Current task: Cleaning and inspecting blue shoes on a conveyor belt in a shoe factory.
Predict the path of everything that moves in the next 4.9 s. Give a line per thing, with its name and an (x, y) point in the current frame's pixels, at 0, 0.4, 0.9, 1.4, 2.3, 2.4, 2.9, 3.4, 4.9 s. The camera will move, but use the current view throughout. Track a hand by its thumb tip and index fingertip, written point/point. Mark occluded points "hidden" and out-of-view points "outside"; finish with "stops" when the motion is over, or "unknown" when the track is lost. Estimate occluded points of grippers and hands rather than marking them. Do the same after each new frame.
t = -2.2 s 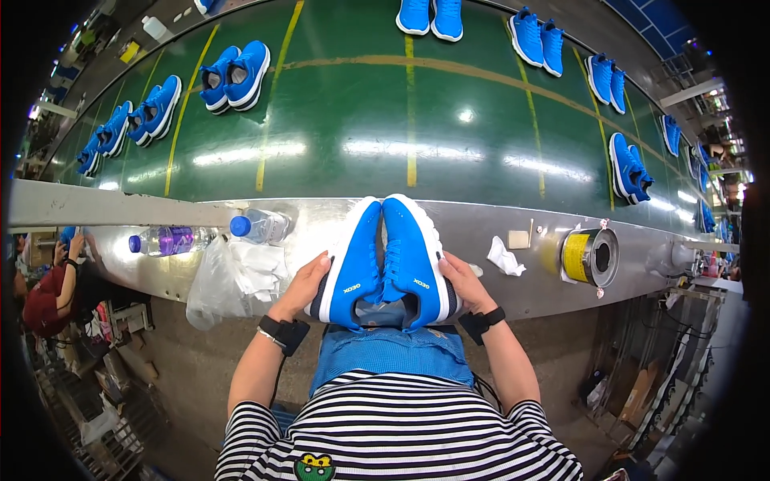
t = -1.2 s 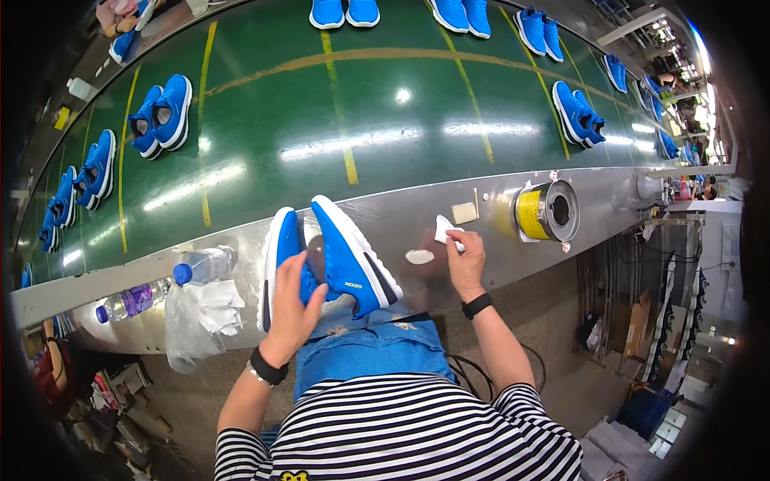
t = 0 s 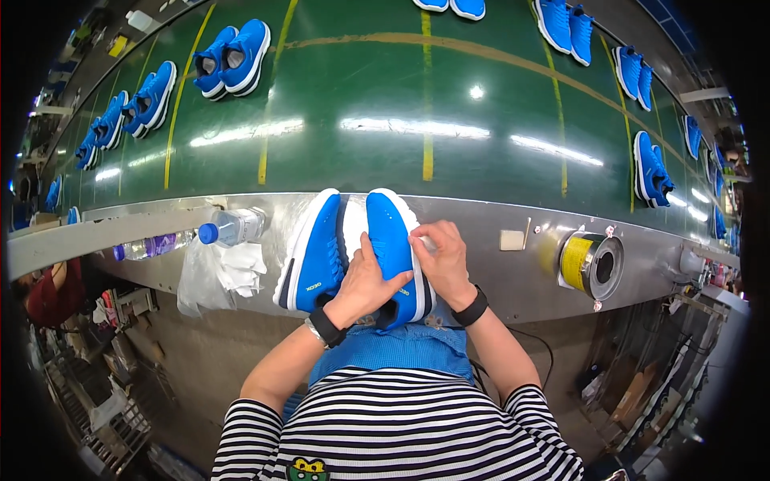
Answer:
blue sneaker with white sole: (398, 255) (388, 249) (383, 245) (380, 240) (384, 239) (383, 240) (382, 240) (381, 240) (387, 236)
small white wiping cloth: (425, 242) (410, 234) (410, 224) (405, 215) (413, 200) (404, 212) (397, 217) (392, 230) (396, 222)
left hand: (408, 276)/(359, 234) (400, 271)/(354, 230) (398, 266)/(351, 224) stops
right hand: (416, 236)/(419, 232) (408, 234)/(409, 228) (405, 222)/(409, 218) (402, 219)/(404, 215) (422, 213)/(421, 204) (411, 220)/(411, 210) (405, 227)/(406, 221) (404, 232)/(403, 217) (407, 219)/(409, 217)

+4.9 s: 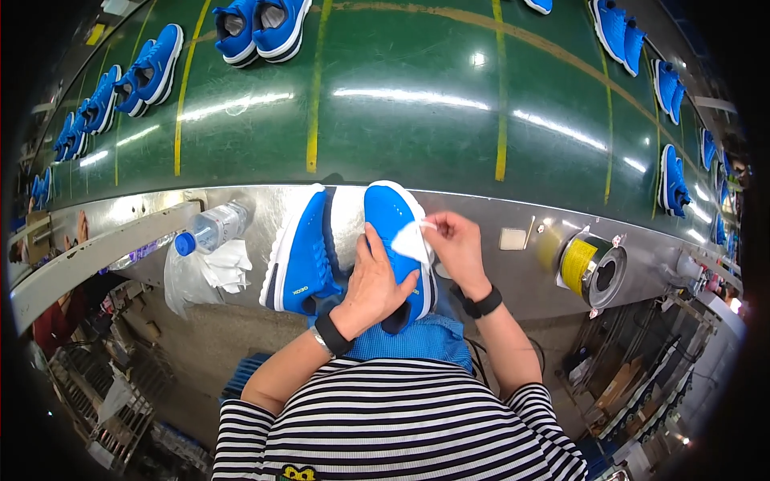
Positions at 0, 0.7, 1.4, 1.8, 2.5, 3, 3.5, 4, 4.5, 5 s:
blue sneaker with white sole: (397, 250) (395, 249) (393, 247) (395, 247) (398, 247) (400, 246) (402, 247) (404, 250) (347, 271) (350, 283)
small white wiping cloth: (410, 242) (434, 243) (426, 235) (431, 227) (432, 228) (436, 225) (429, 224) (406, 259) (379, 302) (222, 339)
right hand: (420, 231)/(422, 227) (428, 236)/(429, 228) (415, 228)/(417, 224) (421, 223)/(424, 216) (423, 223)/(423, 216) (428, 221)/(426, 214) (436, 236)/(429, 227) (443, 243)/(439, 234) (378, 287)/(372, 275) (209, 330)/(210, 318)

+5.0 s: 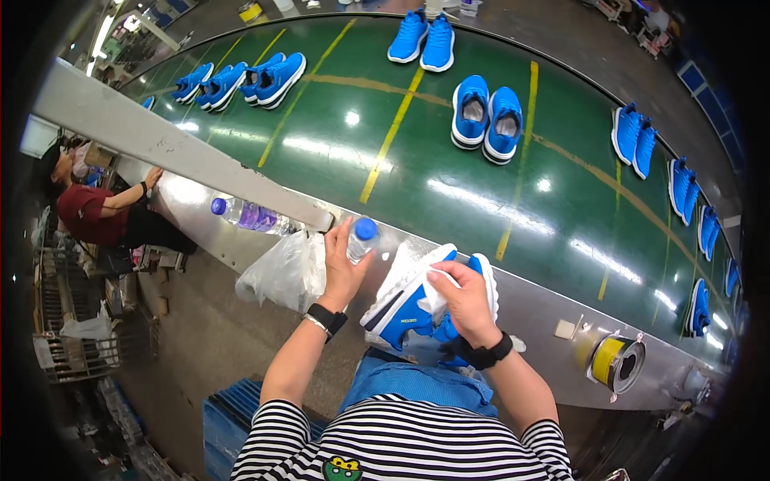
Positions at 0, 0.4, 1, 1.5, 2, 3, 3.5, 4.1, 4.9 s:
blue sneaker with white sole: (476, 301) (476, 301) (476, 301) (476, 301) (478, 297) (502, 298) (519, 304) stops
small white wiping cloth: (433, 286) (440, 273) (445, 282) (532, 297) (512, 305) (536, 292) (554, 294) stops
clear plastic bottle with blue cap: (359, 239) (367, 226) (358, 220) (353, 232) (356, 238) stops
left hand: (371, 254)/(349, 216) (389, 253)/(407, 222) (393, 250)/(424, 241) (381, 247)/(358, 221) (476, 305)/(461, 267) (516, 297)/(501, 256) (534, 304)/(521, 263) stops
right hand: (432, 274)/(428, 269) (436, 257)/(430, 253) (443, 264)/(437, 260) (529, 285)/(524, 281) (511, 295)/(507, 294) (533, 286)/(534, 283) (550, 289)/(550, 288) stops

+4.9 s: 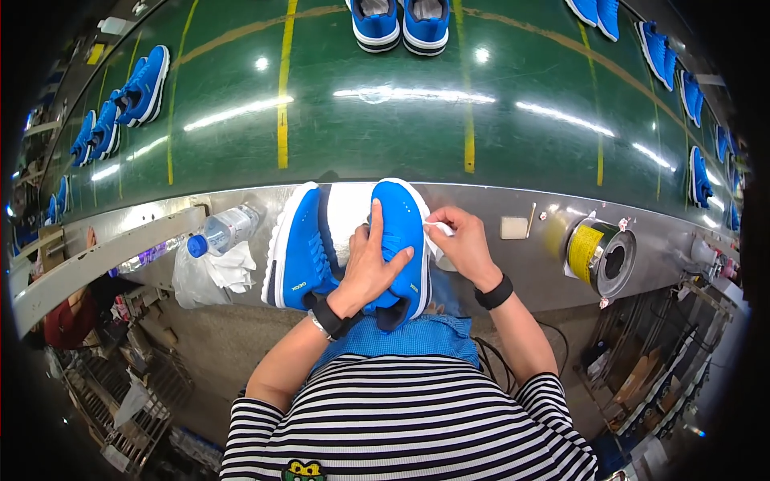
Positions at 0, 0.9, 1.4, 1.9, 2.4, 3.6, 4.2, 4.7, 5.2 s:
blue sneaker with white sole: (399, 249) (400, 245) (399, 246) (395, 245) (395, 240) (402, 241) (399, 233) (404, 227) (406, 228)

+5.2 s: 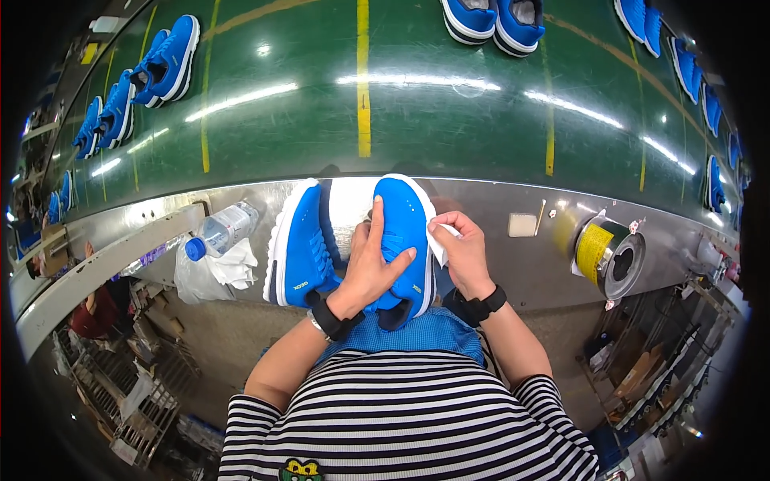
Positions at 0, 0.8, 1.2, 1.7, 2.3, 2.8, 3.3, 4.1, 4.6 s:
blue sneaker with white sole: (403, 245) (402, 247) (401, 251) (400, 252) (398, 249) (393, 250) (420, 246) (407, 247) (398, 245)
left hand: (410, 255)/(372, 199) (409, 257)/(371, 201) (409, 259)/(371, 203) (408, 260)/(370, 204) (404, 258)/(367, 199) (398, 260)/(361, 203) (425, 256)/(389, 198) (413, 257)/(376, 199) (405, 255)/(368, 197)
right hand: (431, 225)/(432, 224) (430, 229)/(433, 227) (436, 232)/(437, 229) (436, 235)/(438, 230) (431, 230)/(432, 226) (423, 234)/(426, 234) (446, 232)/(451, 233) (437, 225)/(441, 228) (429, 223)/(432, 217)

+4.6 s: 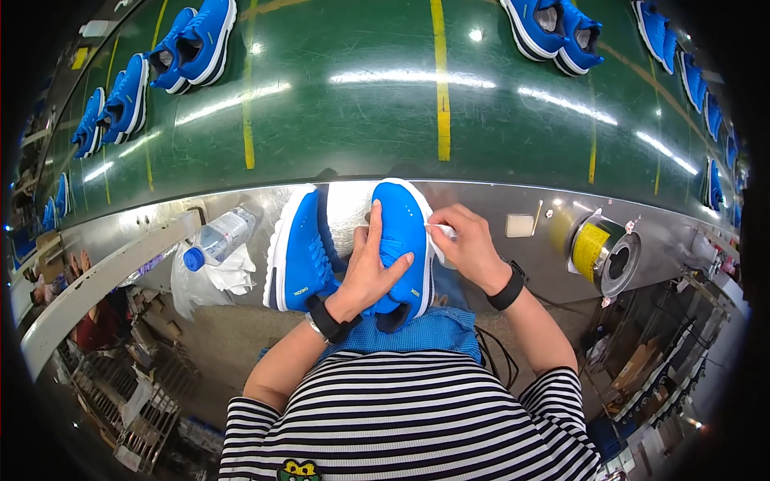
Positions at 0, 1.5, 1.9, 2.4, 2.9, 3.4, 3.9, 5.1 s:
blue sneaker with white sole: (401, 249) (396, 258) (399, 258) (387, 258) (393, 260) (388, 264) (385, 264) (372, 306)
small white wiping cloth: (439, 242) (424, 234) (427, 235) (415, 239) (430, 255) (420, 262) hidden (459, 302)
left hand: (408, 259)/(371, 202) (405, 265)/(366, 208) (407, 266)/(368, 209) (394, 265)/(356, 209) (402, 266)/(362, 210) (398, 267)/(358, 214) (398, 266)/(360, 214) (377, 311)/(339, 260)
right hand: (432, 228)/(435, 222) (426, 239)/(425, 230) (428, 238)/(427, 230) (416, 239)/(415, 230) (432, 246)/(425, 234) (423, 248)/(421, 243) (418, 239)/(421, 239) (472, 297)/(470, 286)

